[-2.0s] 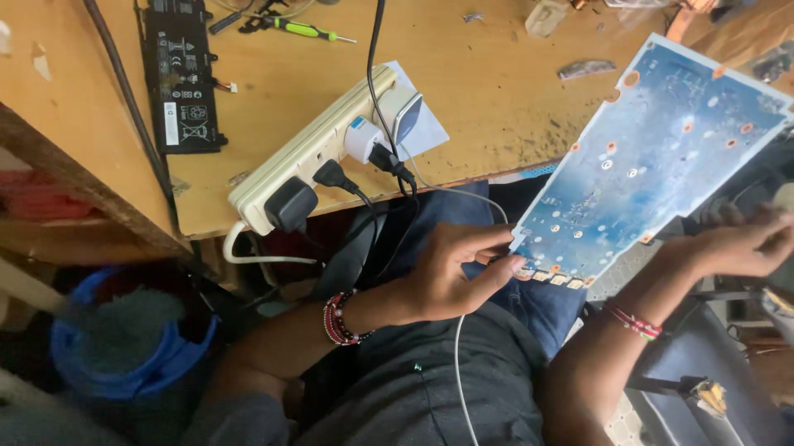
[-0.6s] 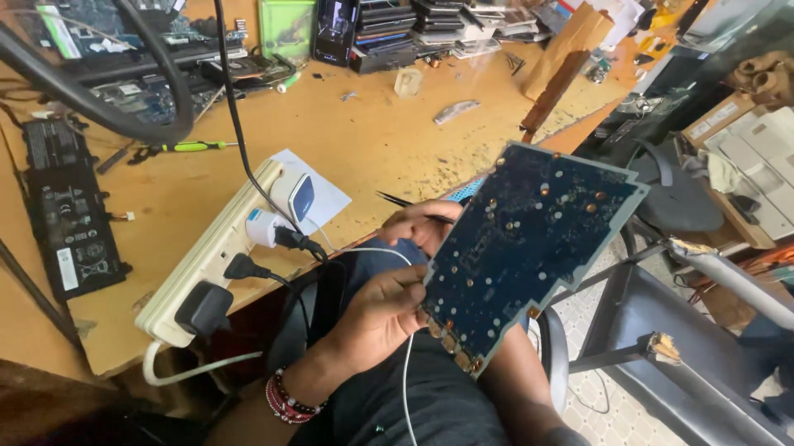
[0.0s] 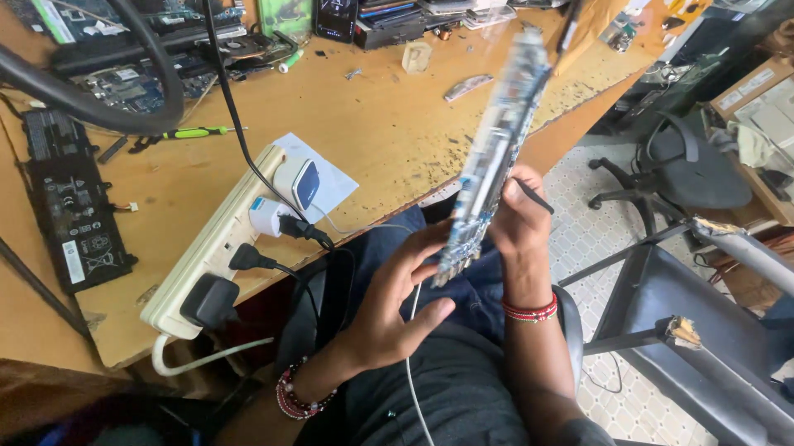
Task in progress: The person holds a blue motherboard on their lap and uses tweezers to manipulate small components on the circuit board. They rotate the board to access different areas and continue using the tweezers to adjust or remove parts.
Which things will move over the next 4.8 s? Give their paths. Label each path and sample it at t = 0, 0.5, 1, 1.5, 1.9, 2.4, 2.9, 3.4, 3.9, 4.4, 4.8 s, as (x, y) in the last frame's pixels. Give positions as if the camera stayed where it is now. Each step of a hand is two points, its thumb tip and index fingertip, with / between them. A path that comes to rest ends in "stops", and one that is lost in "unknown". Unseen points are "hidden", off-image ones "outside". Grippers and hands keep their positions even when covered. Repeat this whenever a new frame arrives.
blue laptop motherboard: (494, 161) (429, 187) (449, 211) (462, 210) (454, 201) (385, 169) (387, 169) (385, 185) (412, 198) (435, 207) (440, 206)
black tweezers: (531, 195) (513, 202) (554, 183) (600, 180) (564, 197) (583, 186) (595, 181) (625, 188) (655, 209) (615, 215) (619, 218)
left hand: (449, 301)/(445, 231) (443, 288)/(429, 223) (442, 288)/(447, 239) (447, 296)/(452, 247) (444, 288)/(446, 237) (413, 269)/(401, 219) (414, 270)/(401, 221) (408, 276)/(399, 234) (420, 291)/(414, 242) (429, 297)/(427, 246) (429, 298)/(427, 247)
right hand: (515, 195)/(496, 191) (489, 202)/(479, 200) (523, 176)/(513, 179) (600, 169)/(583, 135) (548, 171)/(555, 175) (572, 166)/(583, 167) (585, 162)/(597, 165) (610, 156)/(620, 157) (643, 181)/(650, 190) (598, 186)/(604, 190) (597, 194)/(603, 194)

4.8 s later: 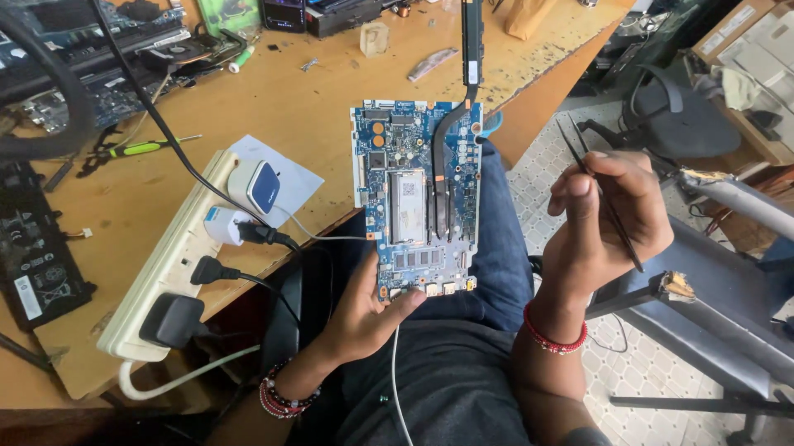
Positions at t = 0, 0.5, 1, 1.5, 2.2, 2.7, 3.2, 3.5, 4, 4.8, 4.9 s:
blue laptop motherboard: (418, 198) (417, 199) (407, 183) (439, 196) (445, 203) (448, 202) (451, 204) (454, 207) (462, 214) stops
black tweezers: (603, 195) (587, 195) (534, 216) (517, 214) (517, 223) (522, 223) (526, 225) (526, 230) (535, 238) (526, 233) (526, 232)
left hand: (417, 296)/(411, 242) (416, 297)/(411, 241) (407, 284)/(399, 231) (419, 292)/(418, 250) (418, 293)/(423, 258) (419, 294)/(425, 261) (420, 296)/(425, 261) (421, 296)/(427, 262) (423, 298)/(430, 269) stops
right hand: (577, 171)/(584, 170) (564, 170)/(572, 163) (502, 208)/(512, 191) (497, 209)/(519, 203) (495, 220)/(525, 215) (496, 218)/(525, 213) (504, 223)/(529, 215) (507, 225)/(535, 220) (511, 225)/(539, 225) (508, 226)/(531, 225) (508, 226)/(532, 225)

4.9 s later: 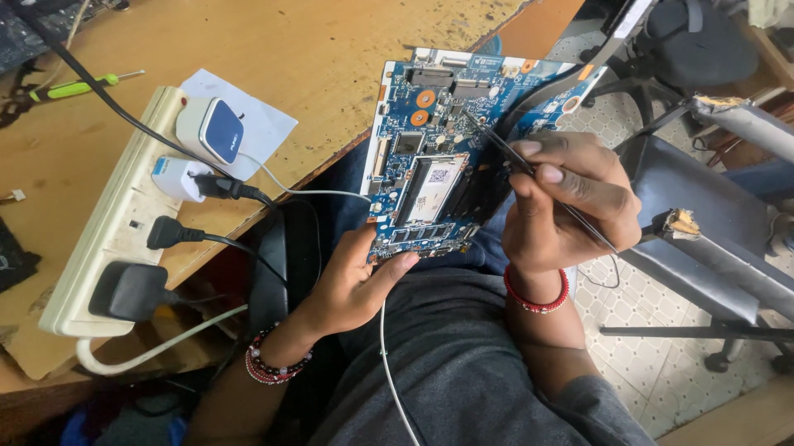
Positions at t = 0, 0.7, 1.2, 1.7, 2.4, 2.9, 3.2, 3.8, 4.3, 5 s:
blue laptop motherboard: (457, 159) (462, 158) (454, 142) (452, 137) (444, 130) (427, 132) (424, 136) (414, 140) (403, 138) (402, 136)
black tweezers: (540, 182) (543, 189) (562, 177) (549, 170) (526, 189) (458, 242) (451, 256) (442, 263) (424, 266) (416, 260)
left hand: (410, 259)/(417, 226) (413, 259)/(420, 223) (409, 255)/(415, 218) (410, 254)/(415, 215) (412, 253)/(415, 209) (417, 254)/(416, 221) (417, 249)/(413, 226) (416, 245)/(406, 224) stops
right hand: (518, 175)/(547, 173) (522, 183)/(557, 179) (547, 189)/(581, 170) (530, 183)/(556, 162) (515, 197)/(548, 177) (430, 240)/(449, 219) (428, 256)/(446, 233) (417, 265)/(434, 250) (405, 259)/(419, 254) (400, 248)/(410, 254)

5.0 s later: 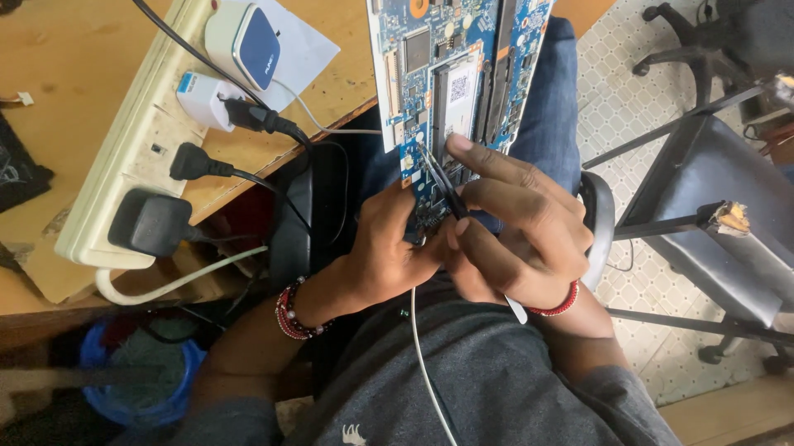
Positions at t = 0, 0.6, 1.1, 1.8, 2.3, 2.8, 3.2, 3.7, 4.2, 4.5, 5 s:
blue laptop motherboard: (459, 84) (454, 86) (458, 82) (471, 78) (478, 77) (468, 76) (464, 72) (471, 78) (471, 80) (469, 79) (458, 72)
black tweezers: (469, 230) (466, 229) (463, 223) (458, 220) (468, 223) (468, 210) (464, 217) (473, 222) (471, 227) (460, 228) (437, 195)
left hand: (456, 219)/(446, 191) (457, 221)/(449, 194) (457, 228)/(452, 195) (460, 232)/(446, 201) (456, 224)/(455, 186) (447, 229)/(439, 158) (439, 228)/(426, 138) (456, 225)/(432, 148) (451, 234)/(419, 158) (451, 235)/(419, 161) (455, 227)/(427, 154)
right hand: (450, 214)/(464, 222) (447, 214)/(460, 218) (442, 218)/(441, 201) (438, 217)/(434, 193) (446, 206)/(468, 196) (449, 201)/(452, 187) (439, 205)/(448, 186) (463, 213)/(468, 195) (456, 220)/(462, 203) (446, 223)/(449, 203) (432, 219)/(417, 191)

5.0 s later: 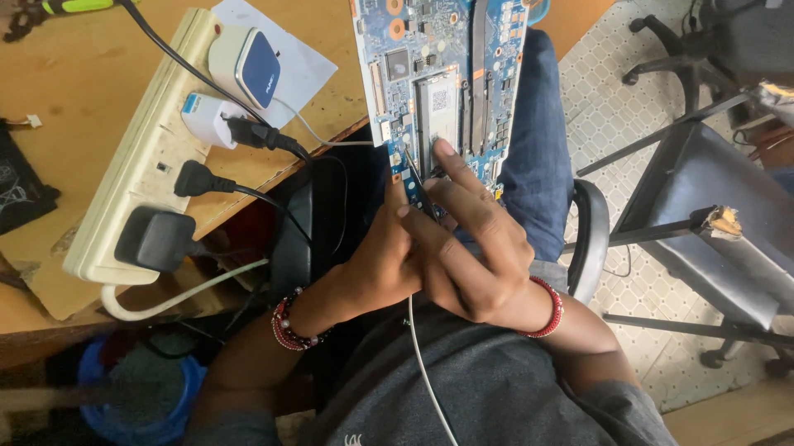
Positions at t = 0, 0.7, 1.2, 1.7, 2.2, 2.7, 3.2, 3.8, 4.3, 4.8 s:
blue laptop motherboard: (445, 92) (482, 110) (493, 128) (498, 129) (501, 129) (500, 127) stops
black tweezers: (428, 208) (565, 193) (525, 205) (530, 203) (541, 196) (546, 197) (548, 195) stops
left hand: (449, 238)/(419, 169) (442, 232)/(436, 173) (445, 234)/(445, 186) (448, 235)/(449, 189) stops
right hand: (424, 232)/(408, 205) (531, 216)/(580, 191) (501, 209)/(539, 205) (507, 204)/(539, 202) (529, 190)/(552, 189) (538, 196)/(556, 189) (541, 192)/(560, 188) stops

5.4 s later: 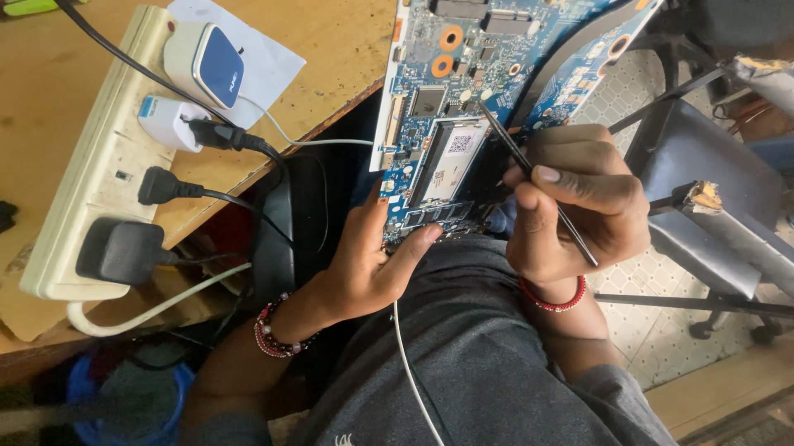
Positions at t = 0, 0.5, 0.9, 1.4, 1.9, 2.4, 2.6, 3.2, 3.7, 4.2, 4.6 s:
left hand: (435, 230)/(434, 188) (436, 231)/(431, 187) (437, 231)/(429, 182) (436, 230)/(423, 167) (435, 229)/(425, 167) (436, 229)/(428, 167) (436, 231)/(430, 171) (436, 230)/(427, 172) (435, 228)/(423, 163) stops
right hand: (527, 187)/(551, 177) (528, 184)/(551, 178) (533, 180)/(554, 174) (534, 182)/(555, 177) (534, 177)/(555, 173) (531, 176)/(555, 172) (532, 175)/(555, 172) (538, 175)/(557, 172) stops

